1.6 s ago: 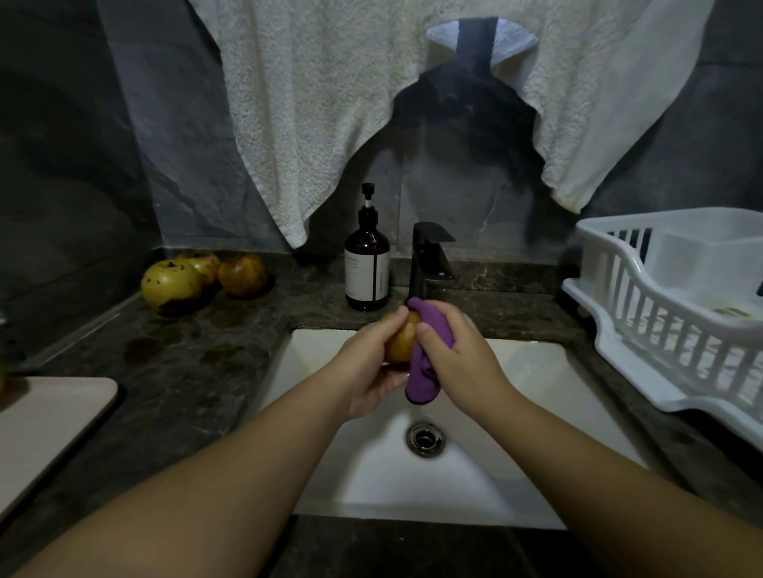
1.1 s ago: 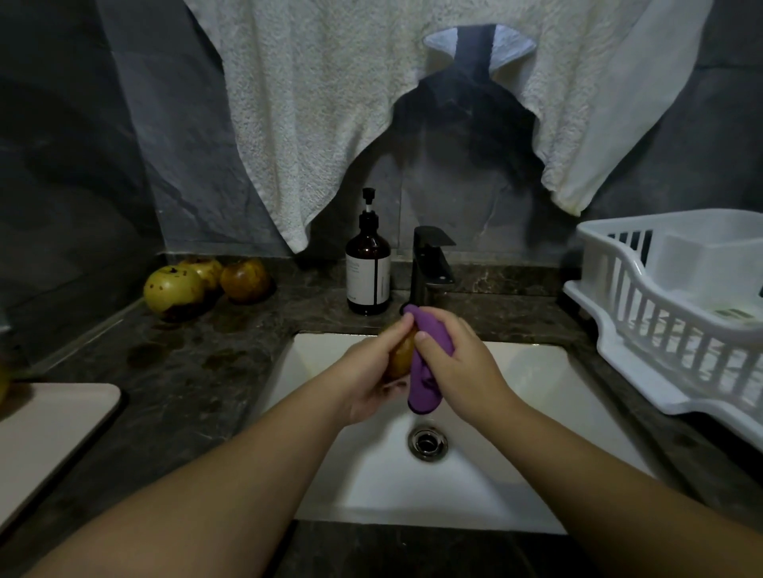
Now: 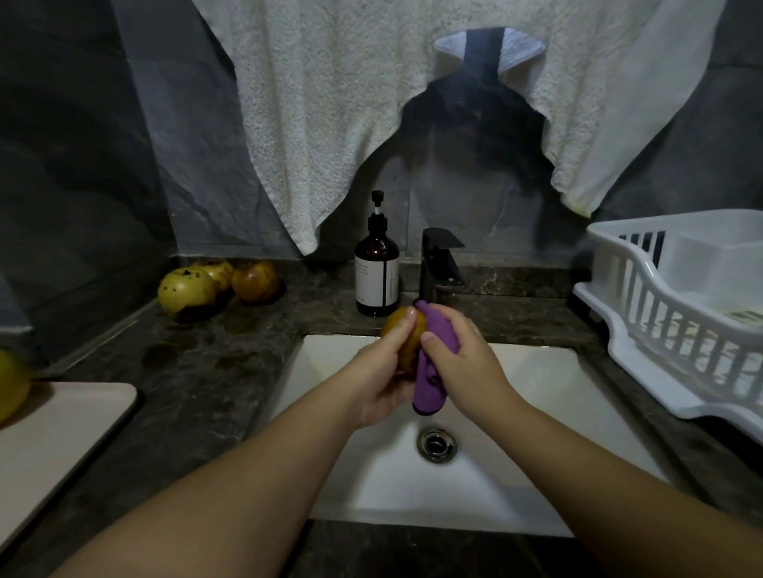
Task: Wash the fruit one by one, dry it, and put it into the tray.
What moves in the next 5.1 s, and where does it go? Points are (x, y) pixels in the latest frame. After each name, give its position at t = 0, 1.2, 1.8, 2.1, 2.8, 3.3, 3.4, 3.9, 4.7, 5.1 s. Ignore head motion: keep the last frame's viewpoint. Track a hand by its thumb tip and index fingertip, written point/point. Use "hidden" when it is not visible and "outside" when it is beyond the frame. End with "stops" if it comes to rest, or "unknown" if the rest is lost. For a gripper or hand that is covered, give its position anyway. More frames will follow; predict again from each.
reddish-brown apple: (404, 335) (402, 332) (397, 329) (395, 329) (411, 350) (412, 352) (418, 347) (491, 308) (639, 299) (608, 297)
purple cloth: (433, 356) (439, 362) (441, 374) (450, 383) (444, 371) (443, 372) (453, 367) (546, 320) (707, 329) (700, 338)
left hand: (421, 312)/(432, 331) (394, 301)/(430, 328) (382, 299)/(414, 325) (399, 306)/(396, 320) (437, 388)/(414, 329) (446, 390)/(429, 348) (454, 384)/(422, 335) (541, 333)/(489, 290) (698, 329)/(615, 274) (654, 321)/(581, 272)
right hand: (424, 330)/(426, 299) (422, 338)/(423, 301) (419, 353)/(415, 322) (428, 353)/(425, 328) (424, 356)/(411, 321) (426, 362)/(407, 337) (452, 353)/(423, 328) (546, 301)/(541, 318) (741, 287)/(749, 289) (676, 253)/(668, 257)

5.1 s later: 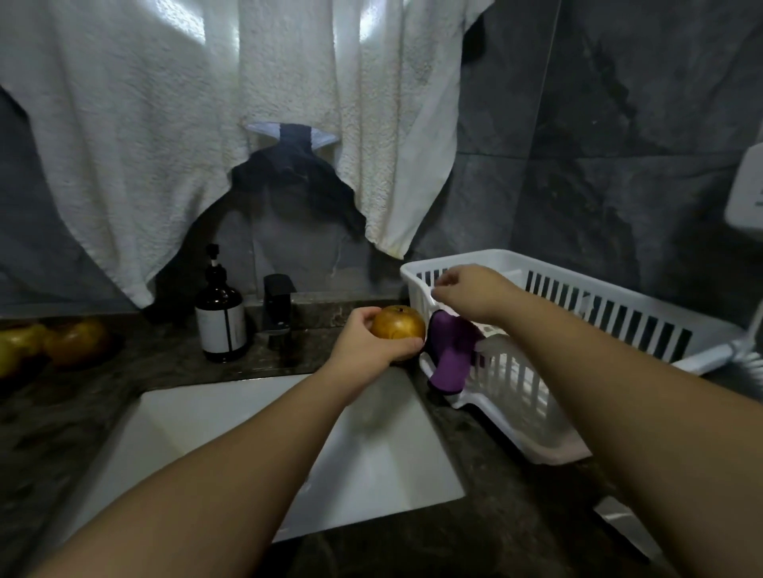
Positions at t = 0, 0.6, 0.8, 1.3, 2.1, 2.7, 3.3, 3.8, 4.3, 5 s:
reddish-brown apple: (397, 327) (224, 369) (119, 385) outside outside outside stops
yellow apple with a dark blemish: (4, 360) (4, 360) (4, 360) (4, 360) (4, 360) (4, 360) outside (12, 357) (125, 372) (289, 379)
left hand: (422, 342)/(381, 308) (227, 412)/(196, 358) (45, 405)/(62, 399) outside outside outside outside outside (124, 368)/(108, 354) (278, 355)/(287, 381)
right hand: (432, 292)/(433, 293) (185, 391)/(221, 348) (57, 405)/(116, 344) outside outside outside outside/(19, 334) outside/(10, 338) (111, 378)/(130, 327) (269, 369)/(291, 349)

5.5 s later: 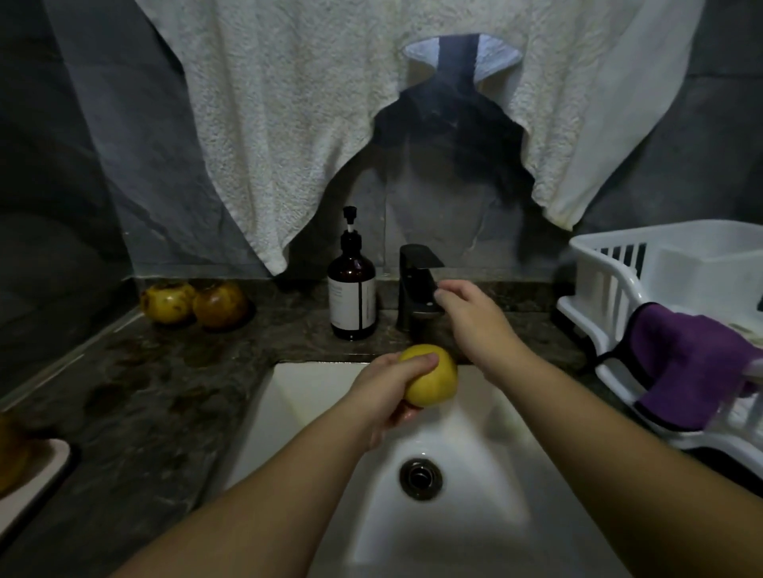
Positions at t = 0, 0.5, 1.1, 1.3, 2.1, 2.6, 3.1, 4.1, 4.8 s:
yellow apple with a dark blemish: (427, 374) (425, 366) (424, 371) (426, 377) (424, 389) (427, 390) (431, 392) (428, 389) (425, 389)
left hand: (434, 352)/(420, 356) (432, 344)/(418, 345) (434, 352)/(415, 344) (439, 354)/(421, 343) (409, 343)/(424, 373) (419, 337)/(433, 382) (421, 344)/(435, 376) (420, 338)/(424, 367) (427, 340)/(429, 375)
right hand: (436, 284)/(432, 279) (418, 284)/(423, 258) (460, 309)/(456, 323) (430, 335)/(418, 365) (417, 354)/(423, 355) (426, 348)/(424, 363) (426, 353)/(429, 364) (425, 349)/(425, 361) (424, 349)/(421, 359)

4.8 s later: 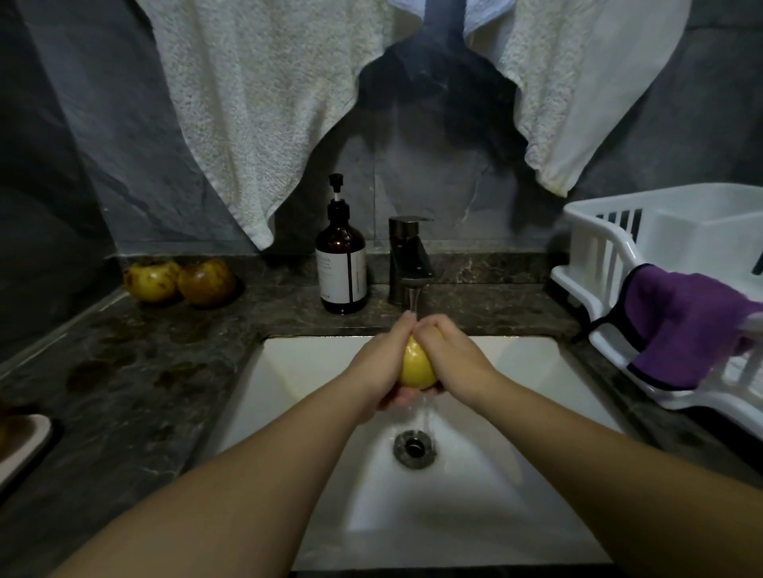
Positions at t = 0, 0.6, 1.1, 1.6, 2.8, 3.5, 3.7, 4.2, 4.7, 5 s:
yellow apple with a dark blemish: (417, 360) (413, 358) (410, 360) (404, 360) stops
left hand: (418, 310)/(421, 346) (410, 309)/(406, 345) (407, 307)/(405, 339) (404, 310)/(396, 340) (401, 310)/(396, 336) (391, 322)/(415, 357) (386, 331)/(415, 359) stops
right hand: (415, 319)/(412, 330) (411, 314)/(403, 334) (410, 316)/(400, 336) (403, 315)/(394, 341) (401, 314)/(399, 337) (397, 351)/(407, 317) (400, 357)/(401, 332) (402, 355)/(404, 332) (403, 356)/(408, 335) (403, 354)/(410, 336)

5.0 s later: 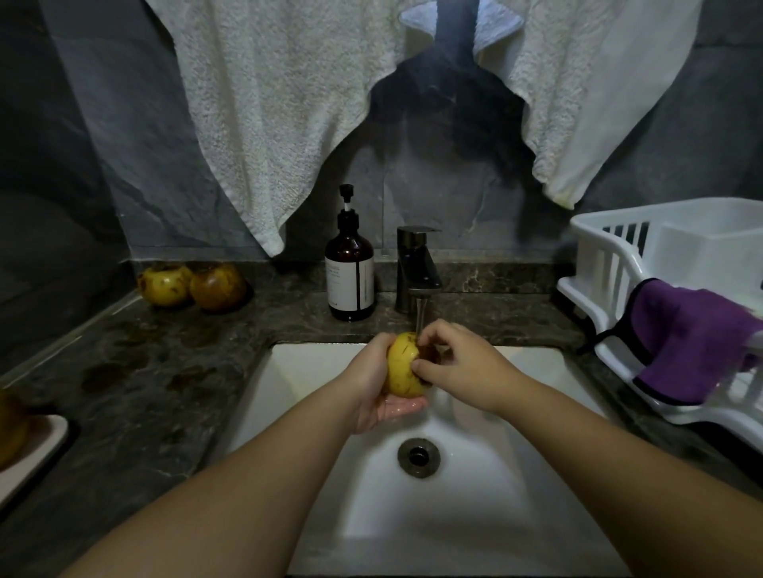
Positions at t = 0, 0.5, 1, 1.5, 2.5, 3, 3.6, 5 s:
yellow apple with a dark blemish: (411, 365) (416, 365) (416, 363) (417, 362) (419, 354) (416, 363) (419, 359) (423, 353)
left hand: (398, 339)/(421, 364) (400, 325)/(425, 380) (409, 321)/(435, 370) (409, 325)/(426, 356) (403, 313)/(404, 336) (416, 315)/(417, 342) (420, 317)/(413, 333) (427, 330)/(418, 339)
right hand: (409, 363)/(416, 345) (401, 367)/(415, 323) (415, 330)/(413, 335) (413, 331)/(412, 337) (425, 317)/(421, 336) (418, 316)/(413, 338) (421, 316)/(412, 336) (452, 247)/(441, 244)

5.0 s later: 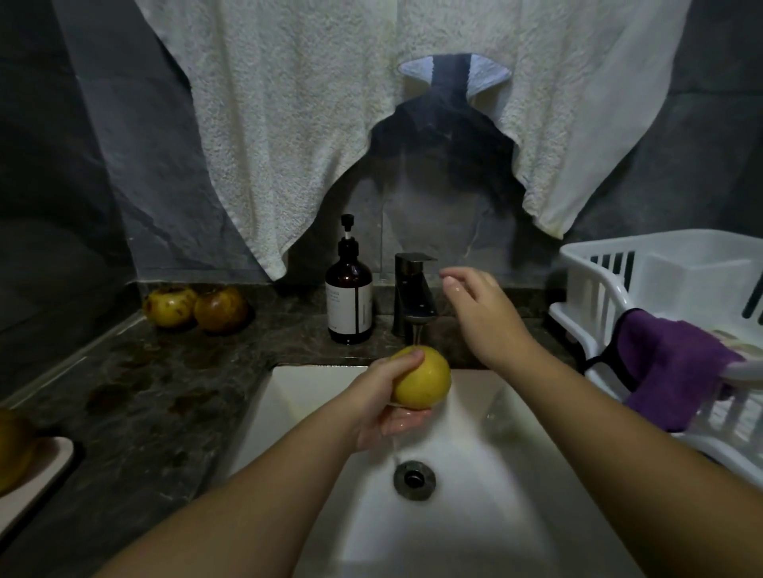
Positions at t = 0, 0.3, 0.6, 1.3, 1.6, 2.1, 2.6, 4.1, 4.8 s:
yellow apple with a dark blemish: (420, 377) (417, 379) (408, 380) (365, 424) (360, 436) (356, 420) (317, 325) (313, 335) (312, 344)
left hand: (424, 355)/(414, 362) (424, 360)/(420, 373) (419, 361)/(407, 372) (387, 437)/(368, 398) (387, 446)/(370, 404) (377, 415)/(359, 388) (315, 296)/(317, 312) (305, 307)/(316, 322) (301, 309)/(339, 321)
right hand: (447, 276)/(436, 272) (416, 278)/(415, 258) (453, 307)/(446, 300) (454, 428)/(449, 432) (455, 460)/(445, 457) (443, 424)/(427, 413) (383, 304)/(372, 299) (350, 223)/(334, 226) (306, 284)/(284, 291)

